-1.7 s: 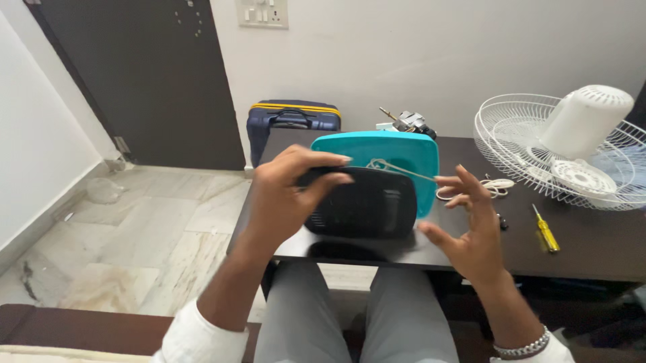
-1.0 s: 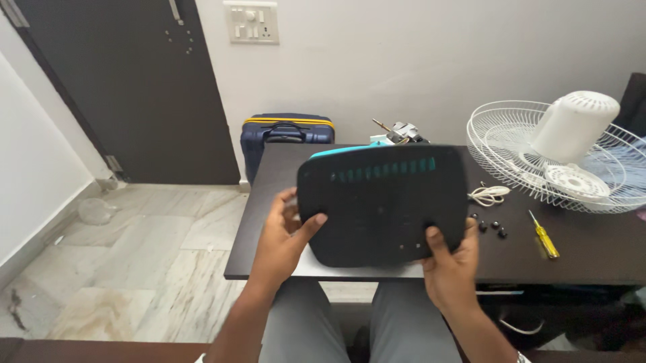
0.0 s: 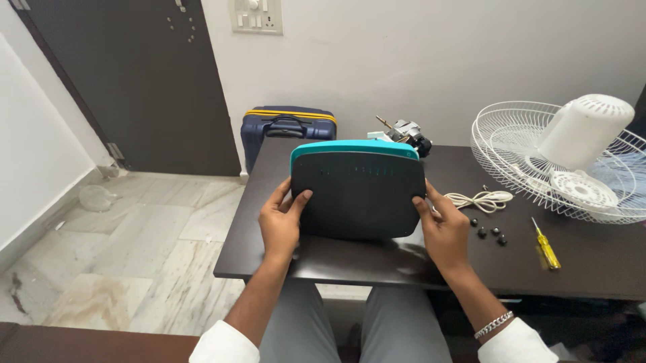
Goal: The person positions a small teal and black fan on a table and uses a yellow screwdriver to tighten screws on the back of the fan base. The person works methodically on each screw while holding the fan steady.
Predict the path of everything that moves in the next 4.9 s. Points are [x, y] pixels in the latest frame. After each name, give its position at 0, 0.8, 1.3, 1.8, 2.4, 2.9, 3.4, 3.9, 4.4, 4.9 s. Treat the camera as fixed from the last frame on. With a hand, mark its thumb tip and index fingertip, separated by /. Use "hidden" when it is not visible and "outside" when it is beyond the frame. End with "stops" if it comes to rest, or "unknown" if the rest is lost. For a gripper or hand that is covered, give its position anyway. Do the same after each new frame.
black base cover plate: [357, 195] [370, 197] [372, 195] [368, 194] [362, 189] [366, 183] [364, 184] [366, 187] [374, 193] [374, 198]
teal fan base with motor: [357, 147] [367, 150] [369, 150] [368, 147] [364, 138] [384, 130] [368, 133] [366, 139] [377, 148] [375, 152]
left hand: [310, 194]/[296, 178] [306, 192]/[305, 181] [310, 192]/[305, 179] [309, 188]/[304, 177] [301, 184]/[298, 175] [305, 185]/[302, 179] [303, 186]/[300, 179] [315, 185]/[298, 154] [329, 196]/[310, 151] [337, 186]/[313, 157]
right hand: [415, 199]/[423, 176] [430, 196]/[436, 176] [435, 190]/[438, 174] [431, 191]/[436, 177] [431, 178]/[431, 167] [434, 160]/[434, 151] [428, 162]/[430, 152] [428, 168]/[428, 146] [435, 183]/[450, 154] [433, 184]/[446, 159]

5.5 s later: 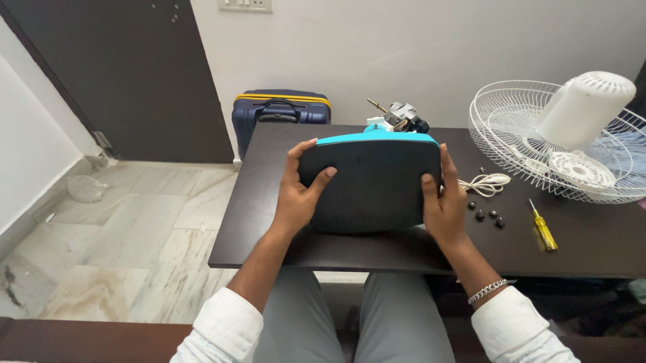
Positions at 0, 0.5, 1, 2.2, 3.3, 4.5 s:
left hand: [333, 172]/[316, 142] [334, 167]/[313, 141] [327, 164]/[305, 139] [327, 162]/[305, 140] [337, 246]/[287, 169] [328, 239]/[291, 167]
right hand: [426, 176]/[443, 145] [430, 177]/[442, 158] [429, 230]/[433, 182] [435, 176]/[437, 161] [435, 165]/[439, 147] [435, 173]/[437, 152]

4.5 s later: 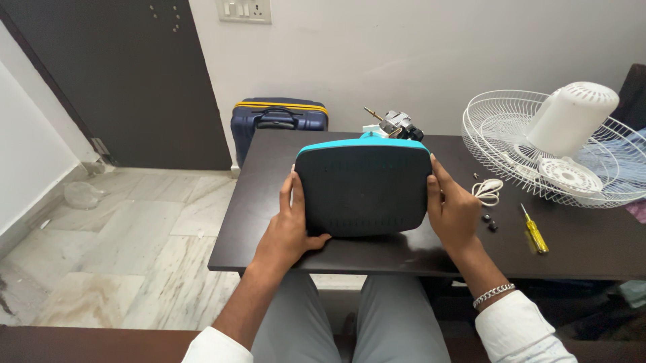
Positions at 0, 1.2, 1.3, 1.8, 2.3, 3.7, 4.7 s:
white power cord: [487, 191] [487, 191] [487, 191] [487, 191] [487, 191] [487, 191] [481, 176]
left hand: [326, 242]/[289, 171] [327, 226]/[290, 157] [325, 227]/[291, 161] [317, 215]/[294, 160] [314, 213]/[295, 160] [340, 174]/[309, 137] [385, 185]/[372, 134]
right hand: [430, 176]/[433, 156] [429, 176]/[433, 154] [428, 176]/[432, 154] [432, 177]/[435, 155] [428, 181]/[440, 161] [422, 173]/[415, 166] [411, 195]/[413, 166]

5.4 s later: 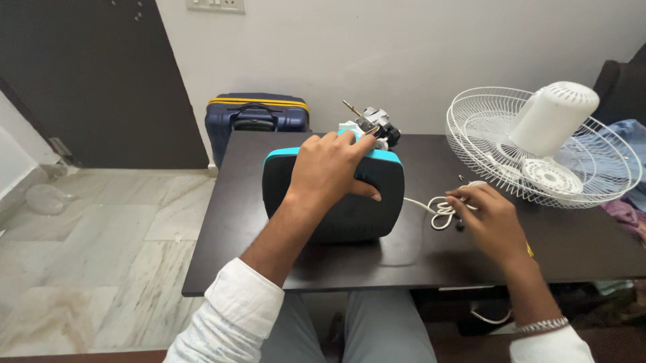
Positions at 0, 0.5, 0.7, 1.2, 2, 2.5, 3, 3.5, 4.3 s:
teal fan base with motor: [361, 151] [369, 154] [370, 152] [369, 151] [361, 149] [372, 152] stops
yellow screwdriver: [529, 249] [529, 249] [529, 249] [529, 249] [529, 249] [529, 249] [529, 249] [529, 249] [520, 232]
black rubber foot with screw: [482, 233] [482, 233] [480, 230] [452, 207] [398, 169] [400, 166] [401, 164] [403, 162] [403, 168]
left hand: [377, 200]/[366, 147] [380, 198]/[371, 143] [380, 199]/[373, 140] [388, 187]/[370, 139] [389, 176]/[367, 142] [391, 177]/[369, 141] [390, 180]/[368, 147] [391, 171]/[390, 161] [393, 170]/[394, 160]
right hand: [451, 203]/[451, 193] [486, 240]/[487, 222] [483, 235]/[483, 220] [450, 210]/[448, 193] [400, 175]/[402, 161] [399, 168]/[410, 148] [400, 166]/[408, 154] [403, 165]/[414, 160] [509, 234]/[526, 223]

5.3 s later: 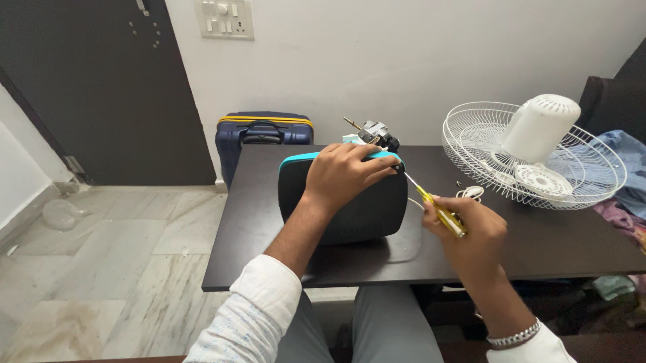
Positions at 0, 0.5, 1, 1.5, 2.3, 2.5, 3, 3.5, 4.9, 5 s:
yellow screwdriver: [437, 207] [422, 201] [417, 203] [409, 197] stops
right hand: [424, 204]/[438, 199] [409, 197]/[422, 196] [403, 197]/[416, 197] [400, 196]/[407, 191] [404, 208]/[404, 199] [397, 209]/[393, 209] [398, 217]/[398, 217] [396, 219]/[398, 219] [391, 218]/[393, 214] [398, 217]/[399, 207]

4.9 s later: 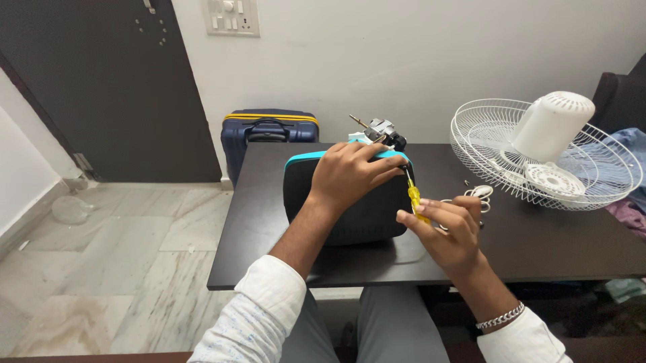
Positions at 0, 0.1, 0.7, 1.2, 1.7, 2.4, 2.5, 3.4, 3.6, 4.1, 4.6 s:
right hand: [397, 218]/[400, 215] [404, 217]/[406, 208] [408, 220]/[403, 216] [409, 219]/[407, 209] [395, 218]/[396, 216] [401, 216]/[405, 213] [404, 215]/[409, 212] [412, 217]/[418, 218] [411, 216]/[419, 213] stops

